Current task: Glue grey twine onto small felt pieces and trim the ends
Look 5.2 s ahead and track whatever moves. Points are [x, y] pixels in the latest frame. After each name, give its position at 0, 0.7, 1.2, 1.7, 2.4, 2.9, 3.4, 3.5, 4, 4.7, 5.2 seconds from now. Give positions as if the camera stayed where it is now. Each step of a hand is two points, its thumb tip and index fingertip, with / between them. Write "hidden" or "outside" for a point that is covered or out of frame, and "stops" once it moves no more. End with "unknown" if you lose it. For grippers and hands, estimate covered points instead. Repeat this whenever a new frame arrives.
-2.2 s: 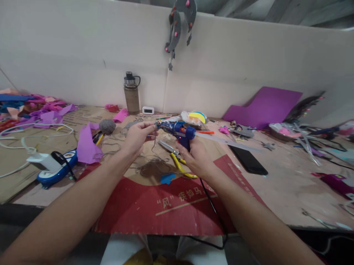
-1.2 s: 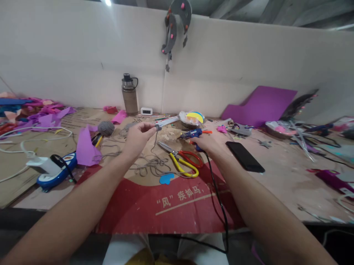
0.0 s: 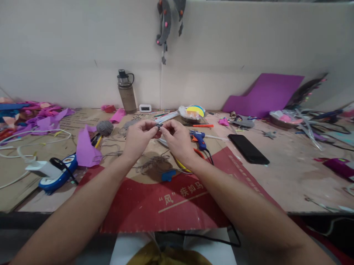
small twine-wrapped blue felt piece: [159, 127] [158, 128] [157, 129] [159, 130] [164, 131] [177, 125] [168, 131] [167, 133] [164, 136] [166, 136] [163, 133]
left hand: [160, 127]/[157, 126] [158, 127]/[157, 128] [157, 127]/[156, 128] [161, 128]/[159, 129] [159, 129]/[159, 129] [148, 126]/[146, 131] [162, 127]/[165, 132] [165, 130]/[166, 133] [163, 135]/[164, 136] [166, 136]/[167, 136] [162, 132]/[161, 132]
right hand: [162, 128]/[163, 132] [161, 129]/[162, 134] [160, 129]/[163, 135] [162, 129]/[163, 131] [166, 130]/[169, 133] [178, 126]/[186, 128] [170, 131]/[174, 134] [169, 132]/[172, 135] [166, 136]/[170, 138] [166, 137]/[169, 138] [166, 134]/[167, 134]

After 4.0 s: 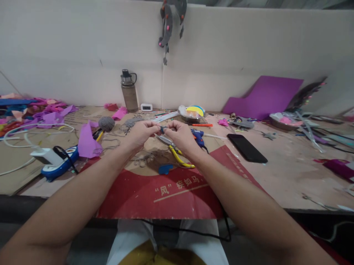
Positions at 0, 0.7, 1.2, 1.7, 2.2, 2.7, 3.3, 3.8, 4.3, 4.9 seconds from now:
blue hot glue gun: [198, 135] [198, 135] [198, 135] [198, 135] [198, 135] [198, 127] [182, 117] [180, 117] [183, 115] [175, 121]
small twine-wrapped blue felt piece: [162, 130] [164, 130] [161, 127] [158, 121] [154, 118] [153, 119] stops
left hand: [161, 128]/[162, 129] [164, 129]/[164, 130] [160, 126]/[160, 127] [158, 122]/[157, 124] [153, 117]/[154, 121] [153, 119]/[152, 122] stops
right hand: [164, 130]/[167, 131] [164, 130]/[167, 132] [164, 128]/[165, 128] [162, 133]/[159, 137] [193, 122]/[194, 127] [194, 131]/[193, 130] [179, 129]/[177, 121] [177, 130]/[176, 120] [179, 125]/[177, 117] [173, 132]/[172, 121]

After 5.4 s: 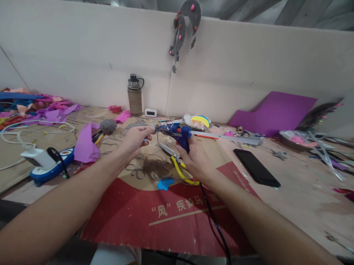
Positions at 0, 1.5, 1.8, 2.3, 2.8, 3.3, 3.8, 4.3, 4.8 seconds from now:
blue hot glue gun: [180, 132] [180, 132] [181, 132] [187, 129] [192, 144] [201, 147] stops
small twine-wrapped blue felt piece: [156, 129] [157, 128] [156, 128] [156, 127] [160, 128] [161, 129] [165, 134] [166, 136] [170, 136]
left hand: [157, 129]/[156, 132] [157, 129]/[156, 131] [157, 129]/[156, 132] [156, 127]/[155, 131] [159, 129]/[159, 129] [160, 129]/[160, 130] [165, 132]/[164, 135] [165, 136]/[165, 138] [168, 135]/[167, 140]
right hand: [178, 144]/[177, 134] [178, 144]/[178, 133] [178, 144]/[178, 133] [183, 139]/[182, 134] [193, 141]/[198, 144] [163, 135]/[168, 131] [170, 133]/[171, 136] [169, 134]/[170, 134] [172, 136]/[173, 138]

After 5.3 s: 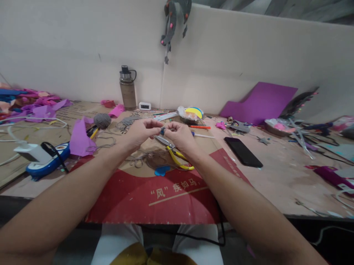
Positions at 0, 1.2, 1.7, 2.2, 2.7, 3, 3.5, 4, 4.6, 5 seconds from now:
small twine-wrapped blue felt piece: [163, 131] [162, 133] [159, 129] [163, 130] [159, 130] [156, 125] [160, 129] [160, 132] [153, 126] [151, 122]
left hand: [163, 130]/[163, 127] [160, 134]/[160, 133] [157, 130]/[156, 131] [164, 129]/[163, 131] [158, 131]/[158, 132] [157, 126]/[156, 126] [160, 128]/[159, 129] [162, 132]/[160, 134] [155, 126]/[154, 127] [152, 122]/[152, 123]
right hand: [161, 130]/[165, 131] [164, 134]/[164, 134] [163, 130]/[160, 127] [165, 128]/[165, 131] [164, 129]/[163, 130] [164, 129]/[163, 132] [163, 128]/[163, 130] [163, 131]/[164, 134] [158, 138]/[156, 142] [162, 131]/[164, 140]

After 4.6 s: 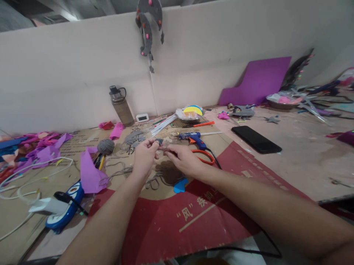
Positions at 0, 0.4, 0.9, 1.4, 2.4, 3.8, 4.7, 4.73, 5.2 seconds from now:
blue hot glue gun: [195, 138] [195, 138] [192, 136] [191, 126] [182, 140] [182, 142] [188, 134] [189, 134] [201, 148]
left hand: [161, 142]/[161, 143] [156, 139]/[157, 139] [155, 140]/[156, 140] [155, 141]/[157, 142] [156, 140]/[158, 143] [156, 142]/[157, 143] [152, 140]/[154, 140] [151, 140]/[153, 140] [158, 141]/[158, 141]
right hand: [168, 153]/[167, 158] [170, 145]/[174, 153] [194, 143]/[197, 144] [188, 140]/[187, 131] [184, 150]/[179, 139] [185, 151]/[180, 142] [189, 142]/[188, 137] [190, 141]/[189, 136] [195, 135]/[198, 134]

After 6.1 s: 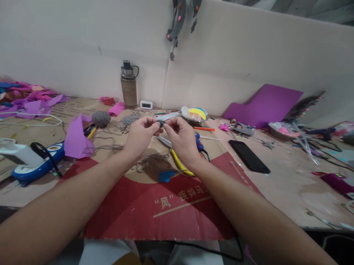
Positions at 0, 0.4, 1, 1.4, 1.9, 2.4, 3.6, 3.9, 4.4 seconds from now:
small twine-wrapped blue felt piece: [161, 124] [162, 124] [168, 127] [167, 131] [167, 132] [165, 136] [164, 137] [165, 138] [162, 134]
left hand: [161, 124]/[159, 125] [161, 125]/[161, 126] [167, 126]/[166, 129] [168, 131]/[167, 129] [166, 129]/[166, 134] [164, 136]/[165, 135] [162, 135]/[163, 137] [163, 140]/[165, 139] [160, 134]/[160, 135]
right hand: [166, 126]/[167, 128] [166, 125]/[168, 128] [171, 127]/[171, 129] [170, 131]/[171, 133] [169, 131]/[172, 133] [167, 135]/[169, 137] [167, 136]/[168, 138] [167, 138]/[166, 140] [167, 133]/[166, 133]

